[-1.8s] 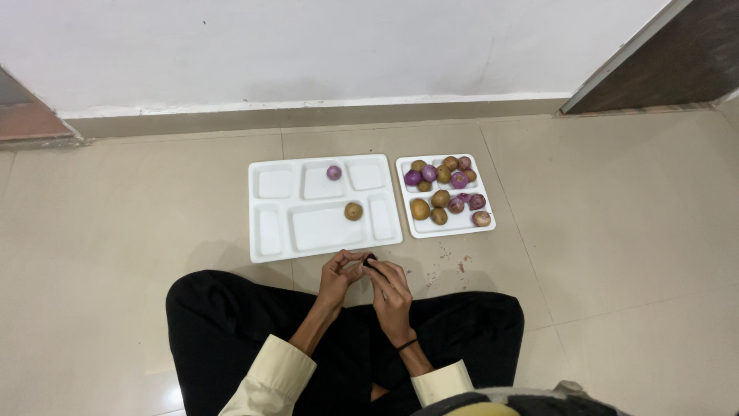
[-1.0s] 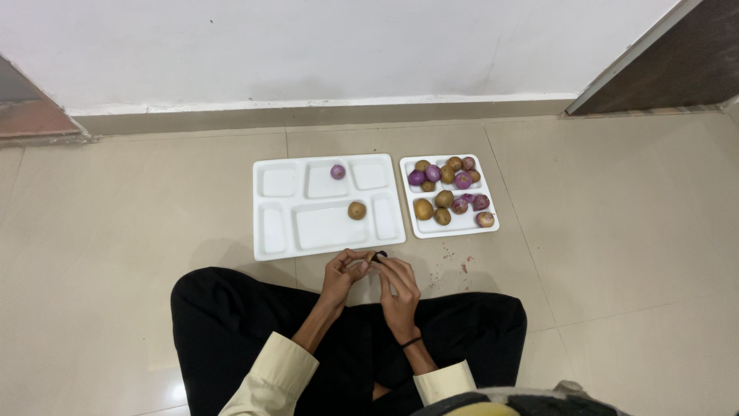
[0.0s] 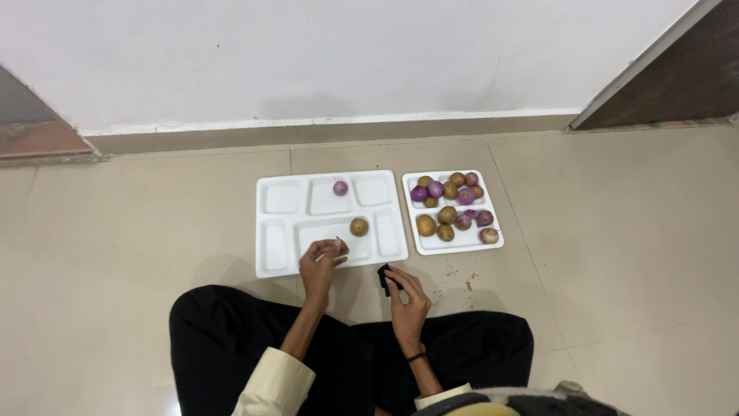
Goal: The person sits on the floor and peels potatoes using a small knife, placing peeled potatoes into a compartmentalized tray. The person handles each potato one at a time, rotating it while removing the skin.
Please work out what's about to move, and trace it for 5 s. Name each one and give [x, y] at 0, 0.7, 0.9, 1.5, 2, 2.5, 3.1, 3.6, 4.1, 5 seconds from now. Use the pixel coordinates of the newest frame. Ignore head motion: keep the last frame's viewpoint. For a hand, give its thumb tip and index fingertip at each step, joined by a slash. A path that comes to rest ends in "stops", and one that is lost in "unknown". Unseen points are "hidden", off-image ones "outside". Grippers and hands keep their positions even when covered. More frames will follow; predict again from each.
small reddish-brown onion: [339, 246] [333, 179] stops
brown potato: [446, 232] [446, 232] [446, 232] [446, 232] [446, 232] [449, 226] [409, 264] [396, 270] [385, 275] [373, 281]
small black cloth: [387, 278] [381, 283] [380, 283] [396, 266] [451, 255] [461, 258] [439, 265] [394, 279] [399, 272] [382, 278]
left hand: [338, 241]/[338, 243] [316, 162]/[309, 157] [339, 169]/[315, 151] [370, 212]/[366, 185] [423, 226]/[426, 224] [446, 241]/[443, 229] [397, 264]/[405, 256] [394, 283]/[400, 263] [385, 282]/[387, 266] [378, 286]/[378, 270]
right hand: [389, 282]/[388, 271] [384, 285]/[382, 277] [383, 285]/[381, 279] [399, 264]/[400, 255] [457, 256]/[459, 249] [455, 256]/[469, 251] [435, 268]/[440, 256] [390, 286]/[393, 273] [397, 273]/[398, 261] [382, 284]/[382, 275]

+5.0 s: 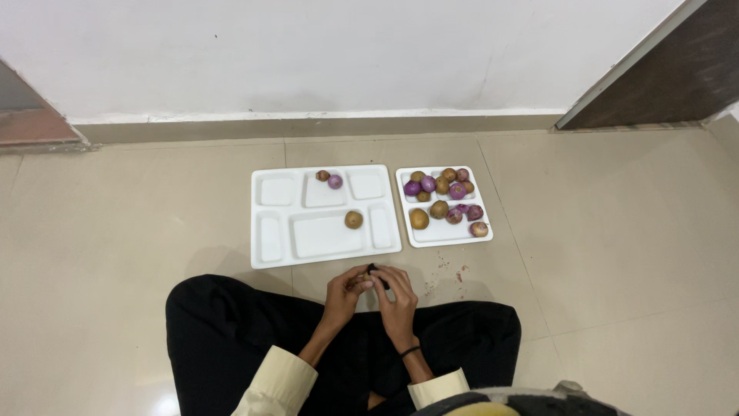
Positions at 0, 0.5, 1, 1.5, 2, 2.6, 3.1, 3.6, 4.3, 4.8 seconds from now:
small black cloth: [375, 274] [380, 271] [380, 276] [387, 274] [377, 283] [378, 288] [390, 279] [384, 286] [389, 281] [392, 276]
left hand: [370, 282]/[370, 266] [367, 277]/[370, 264] [360, 269]/[368, 265] [367, 275]/[368, 271] [363, 277]/[364, 254] [361, 272]/[363, 258] [363, 274]/[367, 259] [362, 275]/[366, 257] [365, 279]/[366, 258] [372, 284]/[370, 262]

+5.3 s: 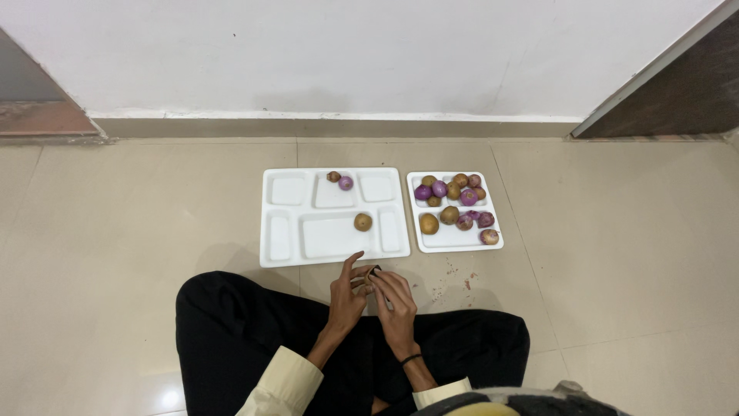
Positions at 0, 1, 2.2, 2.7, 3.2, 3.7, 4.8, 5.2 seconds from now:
small black cloth: [378, 274] [380, 284] [396, 281] [392, 289] [399, 285] [399, 282] [388, 280] [392, 280]
left hand: [369, 285]/[365, 250] [358, 291]/[369, 255] [371, 279]/[371, 267] stops
right hand: [375, 287]/[373, 274] [374, 286]/[373, 280] [386, 275]/[389, 267] [382, 284]/[385, 278] [389, 281]/[392, 273] [389, 276]/[391, 268] [382, 280]/[403, 258] [384, 278]/[406, 255]

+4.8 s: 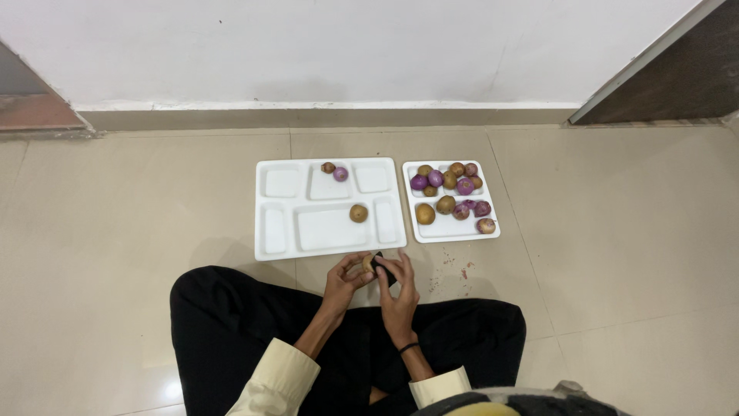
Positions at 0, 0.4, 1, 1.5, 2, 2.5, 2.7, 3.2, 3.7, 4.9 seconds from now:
right hand: [378, 271]/[399, 248] [380, 269]/[402, 245] [372, 275]/[387, 255] [383, 270]/[398, 253] [386, 269]/[401, 255] [383, 272]/[400, 258] [384, 271]/[400, 258] [372, 276]/[381, 263] stops

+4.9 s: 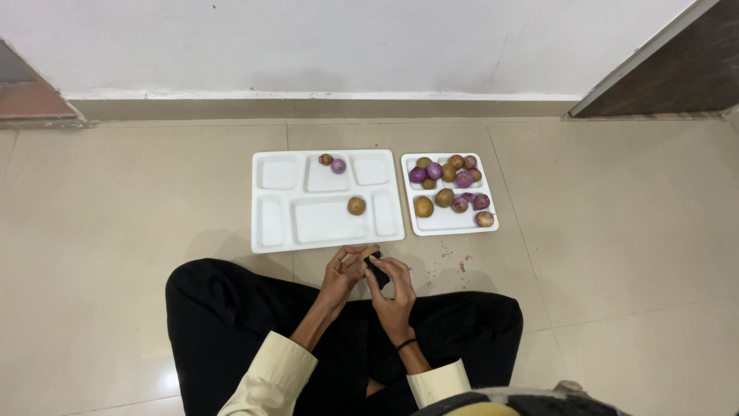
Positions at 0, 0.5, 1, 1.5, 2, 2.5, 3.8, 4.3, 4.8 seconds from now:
left hand: [366, 263]/[367, 250] [373, 273]/[361, 235] [360, 276]/[362, 234] [360, 276]/[364, 234] [355, 280]/[367, 237] [356, 278]/[363, 234] [366, 263]/[359, 259] [362, 261]/[357, 243] [362, 259]/[359, 251]
right hand: [367, 272]/[375, 260] [380, 262]/[389, 252] [368, 269]/[372, 259] [383, 266]/[381, 258] [382, 266]/[387, 263] [377, 271]/[379, 264] stops

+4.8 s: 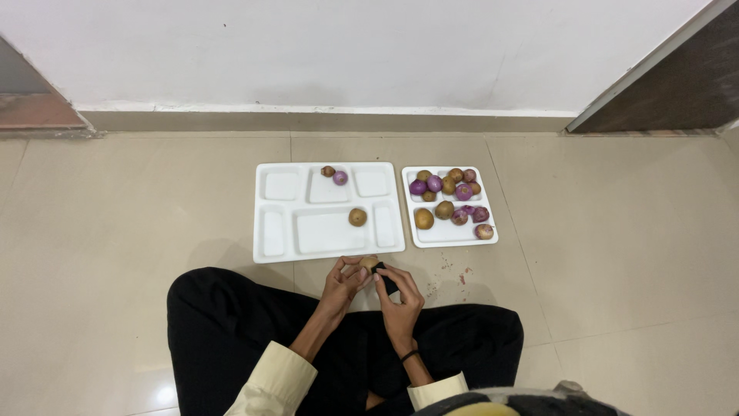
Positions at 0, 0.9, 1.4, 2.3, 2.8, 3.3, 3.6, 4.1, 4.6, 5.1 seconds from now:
left hand: [366, 270]/[362, 262] [367, 272]/[364, 259] [371, 275]/[370, 261] [376, 284]/[360, 254] [368, 282]/[360, 251] [373, 281]/[352, 247] [374, 280]/[368, 259] [372, 276]/[370, 262] stops
right hand: [377, 278]/[380, 269] [378, 280]/[380, 269] [388, 273]/[387, 264] [385, 272]/[384, 263] [370, 286]/[367, 276] [386, 271]/[388, 263] [383, 276]/[385, 269] [384, 273]/[386, 263] [382, 278]/[384, 267] [380, 281]/[381, 270]

